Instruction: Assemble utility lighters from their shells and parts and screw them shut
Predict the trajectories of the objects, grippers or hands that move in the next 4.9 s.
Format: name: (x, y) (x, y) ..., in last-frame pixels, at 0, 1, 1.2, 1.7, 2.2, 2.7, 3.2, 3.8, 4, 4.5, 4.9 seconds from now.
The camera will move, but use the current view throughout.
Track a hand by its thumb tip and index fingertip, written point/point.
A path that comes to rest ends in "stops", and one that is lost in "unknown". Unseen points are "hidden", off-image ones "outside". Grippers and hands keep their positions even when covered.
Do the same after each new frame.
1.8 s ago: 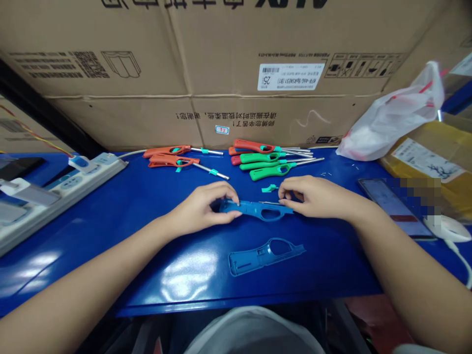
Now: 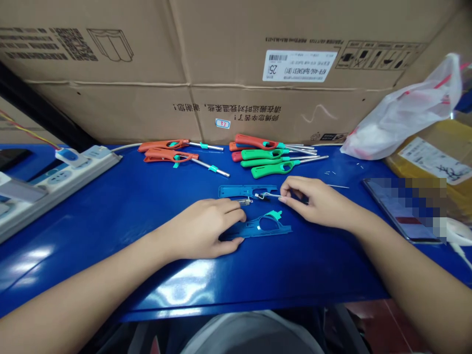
metal nozzle tube with wire and igniter: (284, 197) (288, 218) (287, 218) (291, 222) (289, 221) (288, 223) (283, 221) (279, 222) (279, 225) (286, 222) (284, 221)
left hand: (241, 238)/(243, 226) (255, 221)/(262, 212) (255, 221)/(261, 213) (252, 223)/(263, 219) (252, 219)/(259, 214) (251, 217)/(257, 213) (253, 215)/(257, 211) (252, 216)/(257, 212) (252, 217)/(257, 214) stops
right hand: (283, 199)/(285, 201) (286, 225)/(282, 219) (293, 222)/(288, 222) (300, 223)/(298, 227) (301, 222)/(295, 228) (295, 222)/(298, 230) (281, 238)/(265, 228) (277, 226)/(275, 228) (277, 231)/(277, 236) (292, 218)/(293, 219) (290, 218)/(289, 226)

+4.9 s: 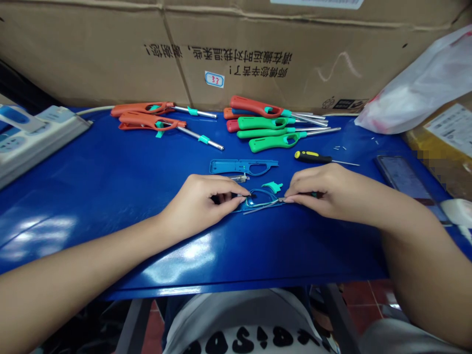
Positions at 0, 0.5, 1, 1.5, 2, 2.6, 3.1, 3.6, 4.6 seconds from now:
teal plastic trigger: (273, 186) (273, 186) (273, 186) (273, 186) (273, 186) (273, 186) (273, 183) (278, 175) (266, 181)
right hand: (290, 198)/(288, 207) (295, 202)/(287, 209) (296, 202)/(286, 212) (296, 204)/(284, 213) (292, 202)/(288, 214) (280, 198)/(286, 206) (272, 189)/(267, 181) (274, 172)/(274, 165) (264, 182)/(262, 180)

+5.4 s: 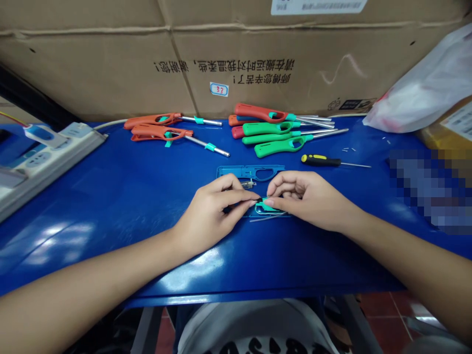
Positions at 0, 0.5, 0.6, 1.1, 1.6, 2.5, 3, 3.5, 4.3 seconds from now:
left hand: (253, 204)/(262, 197) (253, 204)/(261, 200) (254, 205)/(262, 202) (252, 205)/(264, 204) (253, 215)/(276, 200) (255, 217)/(268, 197) (256, 215)/(269, 201) (253, 216)/(265, 202) (252, 219)/(267, 206)
right hand: (264, 207)/(269, 199) (268, 212)/(269, 206) (269, 211)/(270, 205) (271, 208)/(275, 204) (277, 205)/(280, 201) (282, 209)/(279, 208) (285, 209)/(282, 208) (283, 206)/(285, 207) (284, 207)/(286, 217)

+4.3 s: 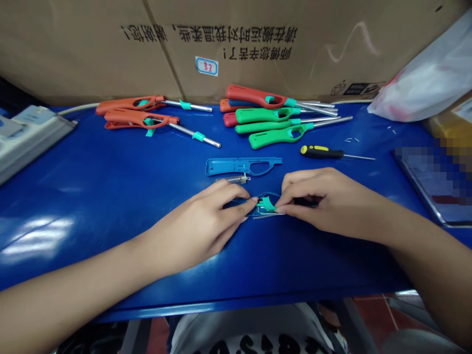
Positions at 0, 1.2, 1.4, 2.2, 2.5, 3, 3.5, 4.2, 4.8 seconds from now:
metal nozzle tube with wire and igniter: (285, 211) (293, 202) (293, 203) (294, 207) (283, 208) (286, 209) (295, 212) (291, 211) (291, 211)
clear gas tank with valve: (236, 180) (236, 180) (236, 180) (236, 180) (236, 180) (237, 178) (231, 183) (234, 194) (236, 205)
left hand: (244, 219)/(262, 204) (235, 214)/(263, 199) (236, 215)/(262, 199) (238, 217)/(260, 204) (242, 218)/(257, 204) (240, 203)/(248, 186) (229, 186)/(237, 179) (234, 199)/(245, 192) (246, 208)/(252, 212)
right hand: (280, 206)/(282, 216) (302, 198)/(298, 209) (298, 199)/(294, 208) (284, 214)/(276, 210) (279, 213)/(274, 216) (286, 210)/(286, 215) (276, 209)/(254, 206) (276, 202)/(262, 204) (270, 208)/(270, 214)

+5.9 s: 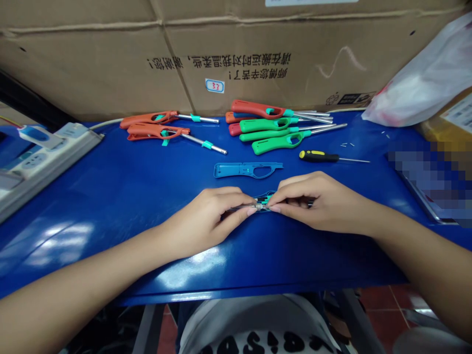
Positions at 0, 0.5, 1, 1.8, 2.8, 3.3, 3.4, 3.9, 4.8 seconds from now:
left hand: (254, 212)/(262, 211) (255, 213)/(264, 212) (255, 218)/(266, 212) (256, 220)/(265, 216) (255, 217)/(268, 203) (252, 209)/(265, 199) stops
right hand: (274, 209)/(267, 214) (273, 210)/(268, 215) (273, 213)/(269, 220) (273, 213)/(268, 222) (270, 206)/(271, 213) (270, 201)/(272, 208) stops

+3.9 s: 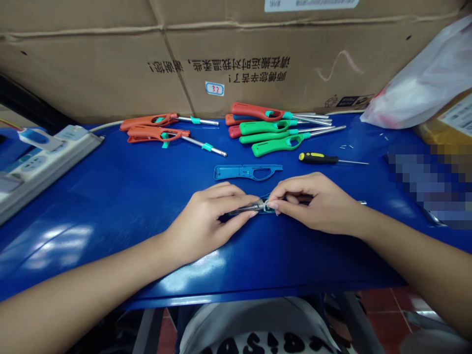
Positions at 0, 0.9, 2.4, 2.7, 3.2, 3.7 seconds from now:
left hand: (253, 214)/(266, 202) (253, 214)/(264, 200) (250, 208)/(258, 205) (251, 212)/(258, 207) (250, 210)/(256, 206) (246, 209)/(252, 205)
right hand: (269, 203)/(271, 211) (270, 203)/(271, 209) (275, 199)/(265, 198) (274, 199)/(266, 201) (263, 201)/(266, 200) (281, 181)/(284, 187)

